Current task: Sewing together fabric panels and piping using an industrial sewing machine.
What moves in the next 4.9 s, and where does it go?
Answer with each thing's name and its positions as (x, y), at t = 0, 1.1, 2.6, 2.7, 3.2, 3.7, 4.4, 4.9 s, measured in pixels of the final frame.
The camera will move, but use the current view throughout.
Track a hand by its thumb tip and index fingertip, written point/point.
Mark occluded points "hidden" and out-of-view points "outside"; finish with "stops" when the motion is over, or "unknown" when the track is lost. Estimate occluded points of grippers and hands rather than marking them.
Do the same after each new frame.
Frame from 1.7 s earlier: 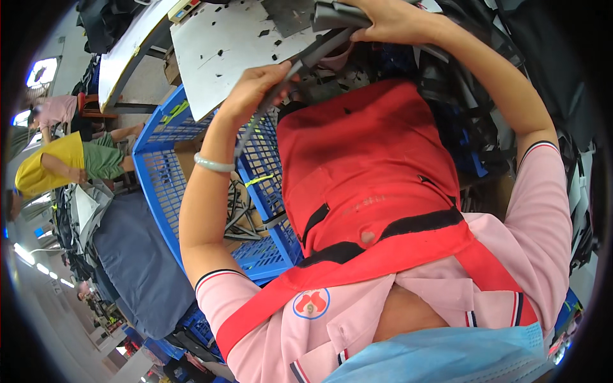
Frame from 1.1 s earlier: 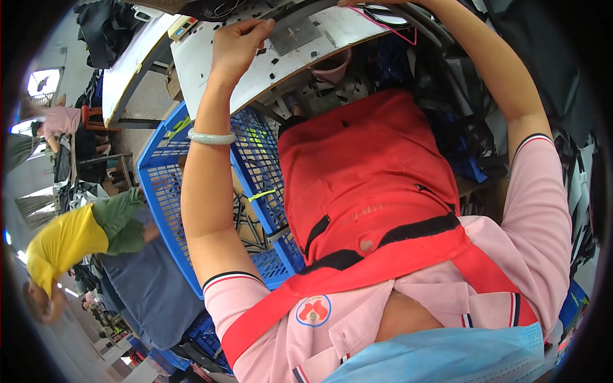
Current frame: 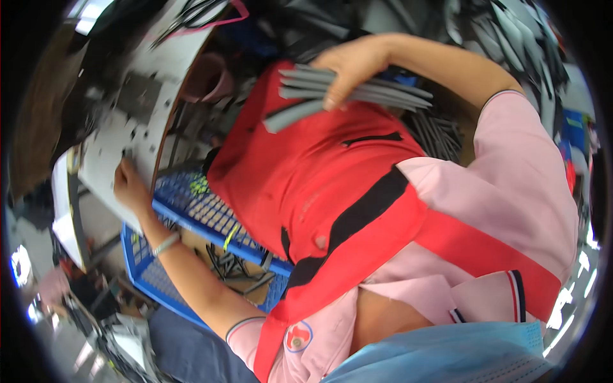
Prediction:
long black webbing strip with grey piping: (127, 155) (136, 152) (254, 159) (256, 165) (182, 128) (133, 94) (118, 85) (171, 98)
left hand: (126, 158)/(129, 160) (132, 157)/(132, 156) (248, 170)/(251, 163) (248, 173)/(251, 167) (169, 148)/(165, 143) (127, 109)/(129, 107) (108, 101)/(113, 97) (157, 83)/(161, 80)
right hand: (333, 111)/(325, 100) (326, 95)/(322, 91) (261, 161)/(240, 155) (268, 168)/(243, 161) (202, 107)/(188, 100) (156, 68)/(150, 64) (137, 59)/(129, 51) (199, 167)/(191, 166)

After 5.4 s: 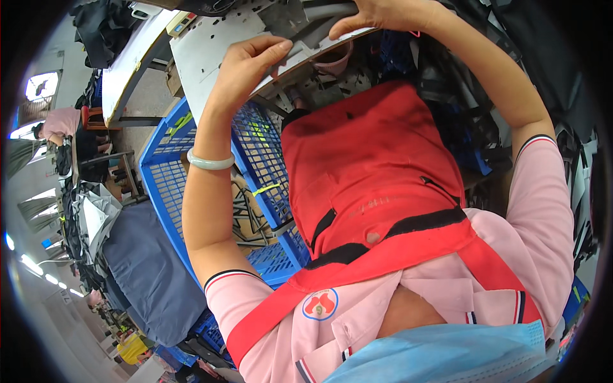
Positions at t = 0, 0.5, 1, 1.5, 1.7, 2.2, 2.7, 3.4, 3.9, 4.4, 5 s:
long black webbing strip with grey piping: (301, 42) (287, 3) (235, 28) (322, 119) (317, 106) (298, 42) (286, 2) (270, 62) (300, 69) (291, 26) (296, 6)
bundle of grey piping pieces: (337, 11) (394, 9) (379, 29) (364, 51) (355, 29) (342, 13) outside (354, 19) (335, 27) (403, 9) (419, 7)
left hand: (290, 46)/(293, 48) (276, 14)/(273, 16) (245, 8)/(246, 8) (304, 45)/(308, 49) (320, 86)/(325, 96) (289, 48)/(290, 52) (273, 10)/(273, 14) (268, 25)/(265, 25) (290, 70)/(298, 80) (277, 34)/(280, 37) (286, 10)/(285, 10)
right hand: (334, 41)/(336, 3) (315, 8)/outside outside (322, 84)/(313, 77) (331, 48)/(327, 28) (348, 41)/(343, 10) (329, 3)/outside (333, 50)/(314, 25) (352, 52)/(330, 16) (347, 11)/outside outside

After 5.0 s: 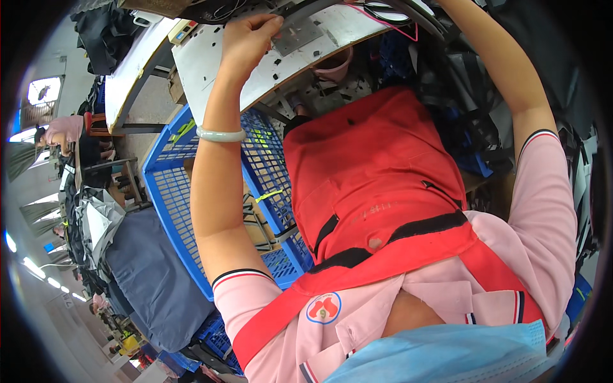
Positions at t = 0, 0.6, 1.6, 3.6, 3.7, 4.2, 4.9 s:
long black webbing strip with grey piping: (292, 15) (270, 10) (302, 58) (279, 43) (275, 31) (265, 19) (287, 74)
bundle of grey piping pieces: (412, 11) (409, 13) (415, 41) (414, 35) (411, 25) (413, 20) (336, 86)
left hand: (282, 20)/(282, 20) (256, 16)/(260, 14) (287, 64)/(288, 63) (269, 48)/(266, 50) (263, 40)/(261, 44) (255, 27)/(255, 30) (292, 42)/(290, 43)
right hand: outside outside (359, 35)/(344, 13) (363, 28)/(356, 10) (363, 19)/(362, 8) (351, 3)/outside (335, 82)/(318, 71)

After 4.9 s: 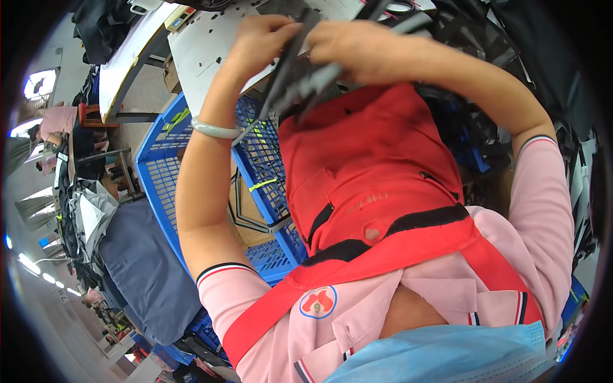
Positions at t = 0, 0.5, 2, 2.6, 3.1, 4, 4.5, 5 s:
long black webbing strip with grey piping: (289, 56) (298, 64) outside (230, 44) (241, 63) (380, 155) (311, 163) (311, 160)
bundle of grey piping pieces: (340, 69) (382, 18) (426, 8) (492, 206) (473, 221) hidden hidden hidden
left hand: (297, 24)/(294, 26) (288, 65)/(294, 80) outside/(255, 3) (223, 46)/(218, 47) (247, 65)/(247, 69) (379, 160)/(379, 163) (368, 151)/(362, 148) (368, 149)/(362, 148)
right hand: (339, 65)/(321, 54) (377, 34)/(365, 10) outside (487, 212)/(483, 191) (429, 149)/(424, 138) (404, 148)/(408, 153) (367, 136)/(370, 135) (368, 133)/(372, 132)

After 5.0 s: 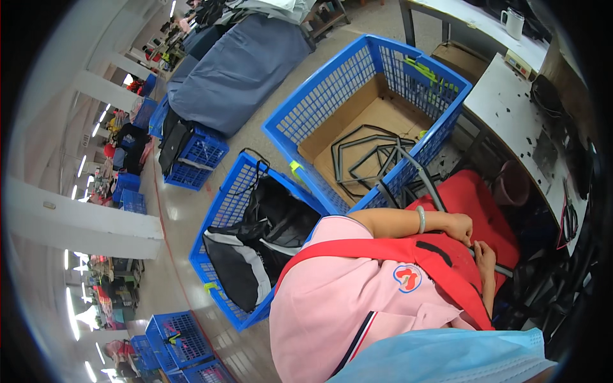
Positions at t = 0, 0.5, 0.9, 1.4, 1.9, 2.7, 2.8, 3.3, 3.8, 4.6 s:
long black webbing strip with grey piping: (441, 204) (470, 246) (496, 223) (497, 220) (540, 189) (557, 157) (557, 156) (561, 149) (542, 195) (554, 162)
bundle of grey piping pieces: hidden hidden hidden hidden hidden hidden hidden hidden (539, 206) (567, 188)
left hand: (466, 247)/(464, 242) (466, 241)/(464, 241) (496, 219)/(491, 221) (497, 218)/(492, 222) (538, 186)/(535, 180) (553, 152)/(548, 149) (553, 151)/(549, 148) (555, 143)/(552, 144) (554, 195)/(551, 192) (551, 158)/(548, 152)
right hand: (476, 243)/(475, 246) (472, 260)/(474, 253) (499, 240)/(503, 230) (508, 239)/(511, 227) (545, 211)/(552, 202) (561, 183)/(568, 172) (561, 181)/(567, 173) (565, 174)/(570, 164) (510, 180)/(511, 174) (560, 194)/(567, 189)

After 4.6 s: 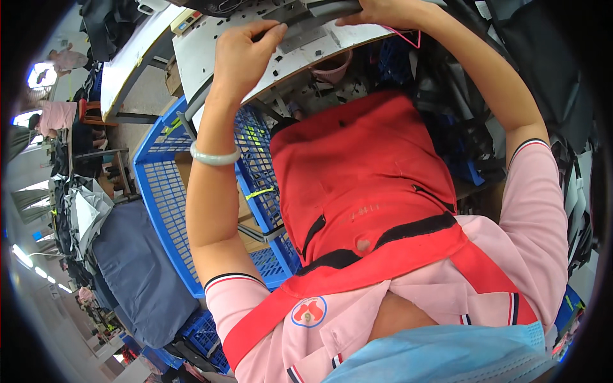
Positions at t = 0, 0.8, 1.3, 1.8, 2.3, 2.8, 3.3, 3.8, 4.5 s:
long black webbing strip with grey piping: (295, 23) (270, 5) (293, 97) (312, 93) (314, 95) (294, 40) (289, 9) (290, 2) (324, 50)
bundle of grey piping pieces: (340, 9) outside (340, 79) (350, 45) (347, 63) (338, 15) outside (394, 15) (361, 60)
left hand: (285, 30)/(279, 29) (267, 11)/(269, 13) (321, 39)/(312, 35) (306, 88)/(307, 103) (303, 96)/(306, 101) (287, 45)/(283, 45) (282, 18)/(280, 20) (279, 11)/(279, 11) (337, 24)/(328, 24)
right hand: (343, 27)/(343, 7) (327, 5)/outside (322, 92)/(303, 84) (359, 66)/(338, 44) (350, 83)/(334, 58) (340, 36)/(331, 8) (332, 14)/outside (330, 8)/outside (288, 99)/(280, 91)

